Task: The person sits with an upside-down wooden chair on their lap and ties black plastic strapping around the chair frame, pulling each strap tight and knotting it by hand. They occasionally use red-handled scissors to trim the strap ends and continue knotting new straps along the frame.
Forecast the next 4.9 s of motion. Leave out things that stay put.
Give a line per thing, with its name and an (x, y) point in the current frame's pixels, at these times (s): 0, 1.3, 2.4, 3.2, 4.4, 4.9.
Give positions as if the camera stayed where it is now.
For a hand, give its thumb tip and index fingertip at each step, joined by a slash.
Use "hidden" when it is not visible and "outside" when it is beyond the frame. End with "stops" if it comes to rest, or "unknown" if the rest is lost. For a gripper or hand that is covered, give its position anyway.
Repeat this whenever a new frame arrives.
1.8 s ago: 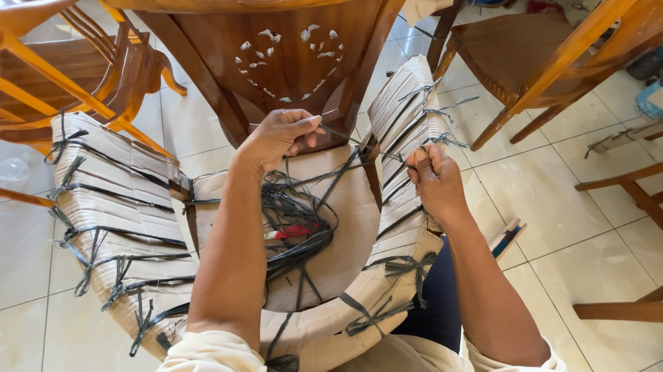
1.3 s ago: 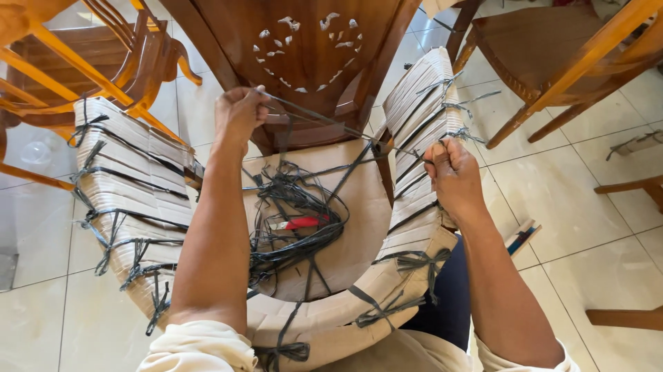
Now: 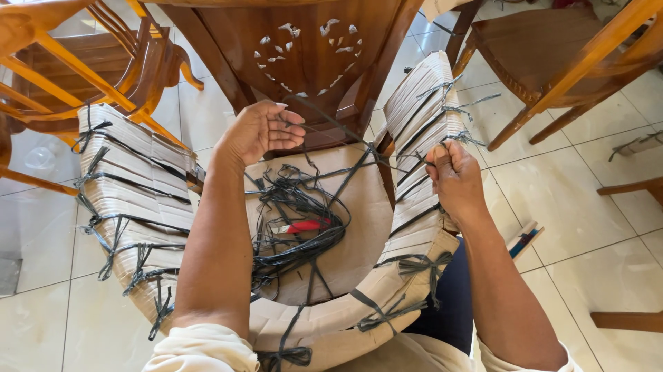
black plastic strapping: (350, 132) (325, 130) (380, 167) (411, 174) (303, 125) (292, 132)
left hand: (279, 102)/(296, 122) (208, 84)/(194, 80) (331, 150)/(331, 147) (403, 178)/(400, 168) (279, 119)/(286, 130) (266, 113)/(278, 126)
right hand: (436, 146)/(430, 162) (423, 153)/(419, 163) (420, 155)/(418, 167) (420, 156)/(418, 166) (327, 136)/(320, 108) (305, 138)/(301, 145)

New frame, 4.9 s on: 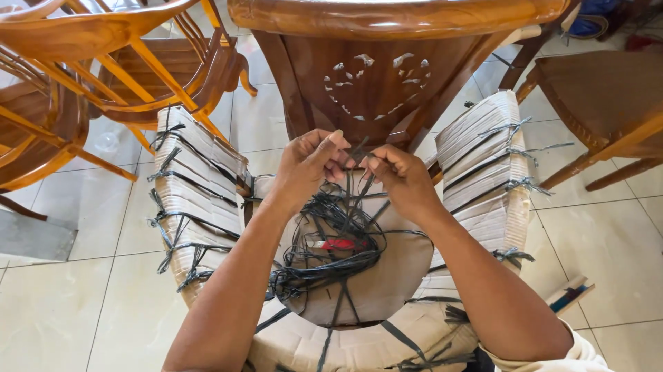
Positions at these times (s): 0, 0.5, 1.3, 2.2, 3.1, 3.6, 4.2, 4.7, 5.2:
black plastic strapping: (357, 155) (358, 159) (373, 162) (377, 164) (379, 161) (379, 161) (376, 160) (377, 165) (375, 166)
left hand: (337, 136)/(345, 148) (347, 145)/(350, 154) (367, 158)/(365, 164) (371, 161)/(367, 167) (359, 165)/(367, 156) (375, 164)/(375, 169) (363, 160)/(371, 159) (371, 164)/(374, 167) (369, 167)/(372, 166)
right hand: (369, 162)/(363, 167) (372, 164)/(365, 168) (372, 168)/(370, 175) (387, 152)/(383, 157) (391, 148)/(382, 150) (388, 151)/(379, 154) (387, 151)/(383, 145) (383, 154)/(381, 167) (381, 159)/(378, 167)

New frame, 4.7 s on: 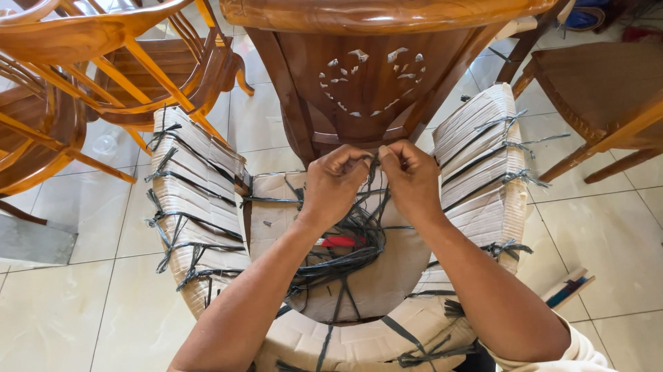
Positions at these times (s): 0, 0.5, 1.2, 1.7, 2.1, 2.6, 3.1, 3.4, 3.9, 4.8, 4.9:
black plastic strapping: (374, 161) (372, 162) (375, 163) (368, 158) (363, 157) (364, 159) (370, 158) (367, 161) (346, 164) (319, 142) (316, 142)
left hand: (368, 161)/(371, 164) (365, 164)/(368, 163) (365, 159)/(360, 163) (363, 153)/(362, 156) (364, 155)/(363, 161) (357, 147)/(358, 155) (365, 153)/(365, 161) (362, 152)/(360, 161) (314, 127)/(316, 138) (244, 109)/(248, 115) (217, 107)/(224, 114)
right hand: (380, 151)/(378, 163) (378, 155)/(375, 163) (380, 155)/(374, 162) (375, 159)/(371, 145) (369, 156)/(370, 160) (376, 162)/(371, 159) (373, 163)/(370, 153) (369, 167)/(370, 163) (368, 169)/(375, 168) (380, 166)/(381, 170) (382, 164)/(385, 169)

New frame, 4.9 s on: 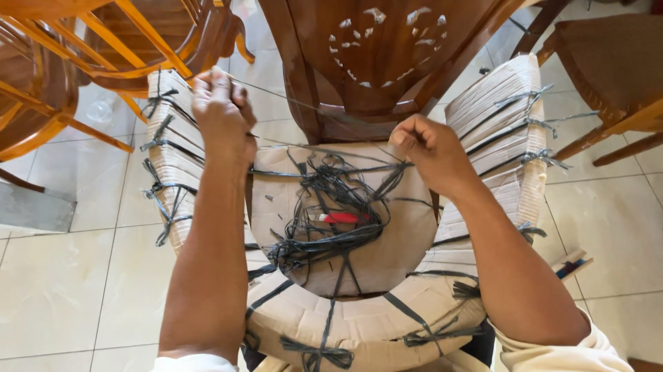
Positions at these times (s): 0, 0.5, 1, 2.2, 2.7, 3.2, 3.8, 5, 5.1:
black plastic strapping: (323, 113) (354, 89) (363, 88) (314, 146) (346, 142) (349, 145) (342, 137) (368, 128) (369, 129)
left hand: (216, 70)/(224, 77) (237, 73)/(239, 84) (186, 65)/(194, 79) (291, 73)/(299, 87) (337, 101)/(342, 110) (333, 99)/(338, 109) (311, 87)/(316, 97) (280, 106)/(282, 115) (280, 104)/(284, 114)
right hand: (393, 139)/(395, 145) (504, 94)/(488, 131) (527, 84)/(504, 103) (349, 162)/(344, 147) (363, 138)/(337, 147) (353, 156)/(329, 171) (359, 155)/(349, 159) (465, 99)/(453, 109) (463, 99)/(450, 109)

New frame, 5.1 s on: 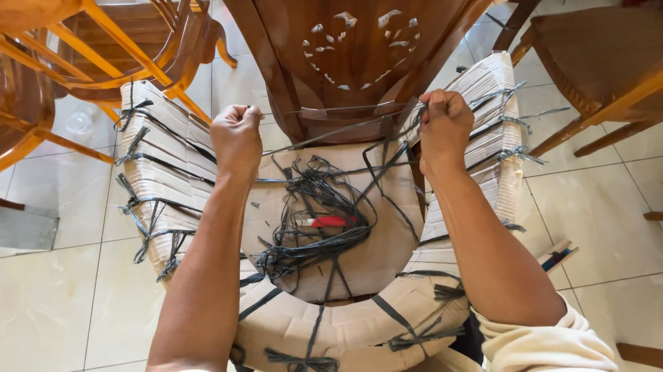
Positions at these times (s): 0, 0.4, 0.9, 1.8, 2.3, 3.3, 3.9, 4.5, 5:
black plastic strapping: (347, 126) (328, 104) (369, 151) (365, 136) (371, 143) (286, 187) (275, 169) (279, 144) (307, 150)
red utility knife: (326, 221) (326, 221) (326, 221) (326, 221) (326, 221) (319, 231) (318, 229) (333, 136) (340, 137)
left hand: (256, 106)/(261, 116) (222, 94)/(228, 102) (222, 93)/(211, 103) (350, 146)/(349, 148) (357, 140)/(354, 145) (265, 130)/(264, 134) (265, 127)/(270, 132) (278, 111)/(282, 103) (299, 124)/(290, 114)
right hand: (436, 92)/(425, 102) (412, 95)/(403, 108) (392, 101)/(382, 114) (386, 104)/(378, 115) (393, 103)/(383, 117) (334, 227)/(331, 229) (332, 233)/(332, 220) (334, 157)/(340, 140) (349, 157)/(354, 128)

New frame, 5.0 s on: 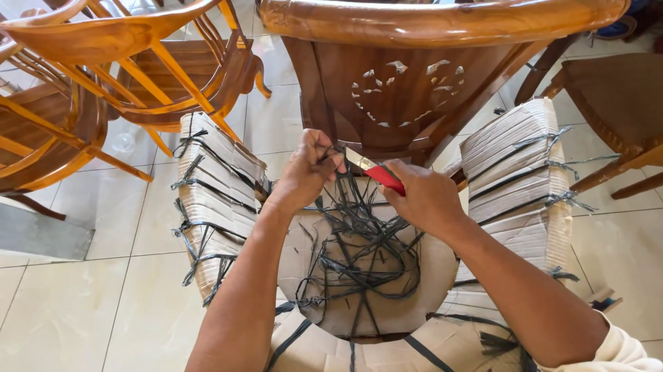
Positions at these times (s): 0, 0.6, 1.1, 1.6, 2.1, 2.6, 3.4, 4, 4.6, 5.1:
black plastic strapping: (342, 181) (343, 182) (343, 183) (342, 188) (304, 174) (302, 150) (309, 128) (366, 117) (401, 122) (424, 131)
red utility knife: (378, 173) (377, 174) (376, 175) (404, 141) (389, 225) (404, 247) stops
left hand: (336, 156)/(328, 147) (347, 162)/(332, 157) (348, 165)/(331, 158) (340, 164)/(326, 158) (297, 139)/(288, 134) (287, 124)/(304, 134) (218, 117)/(250, 117) (229, 130)/(224, 145) (223, 123)/(225, 143) (210, 115)/(218, 133)
right hand: (382, 190)/(388, 163) (378, 190)/(383, 165) (377, 192)/(382, 164) (390, 170)/(398, 158) (401, 230)/(404, 225) (362, 168)/(359, 150) (386, 139)/(390, 152) (513, 94)/(501, 111) (614, 117)/(606, 122) unknown

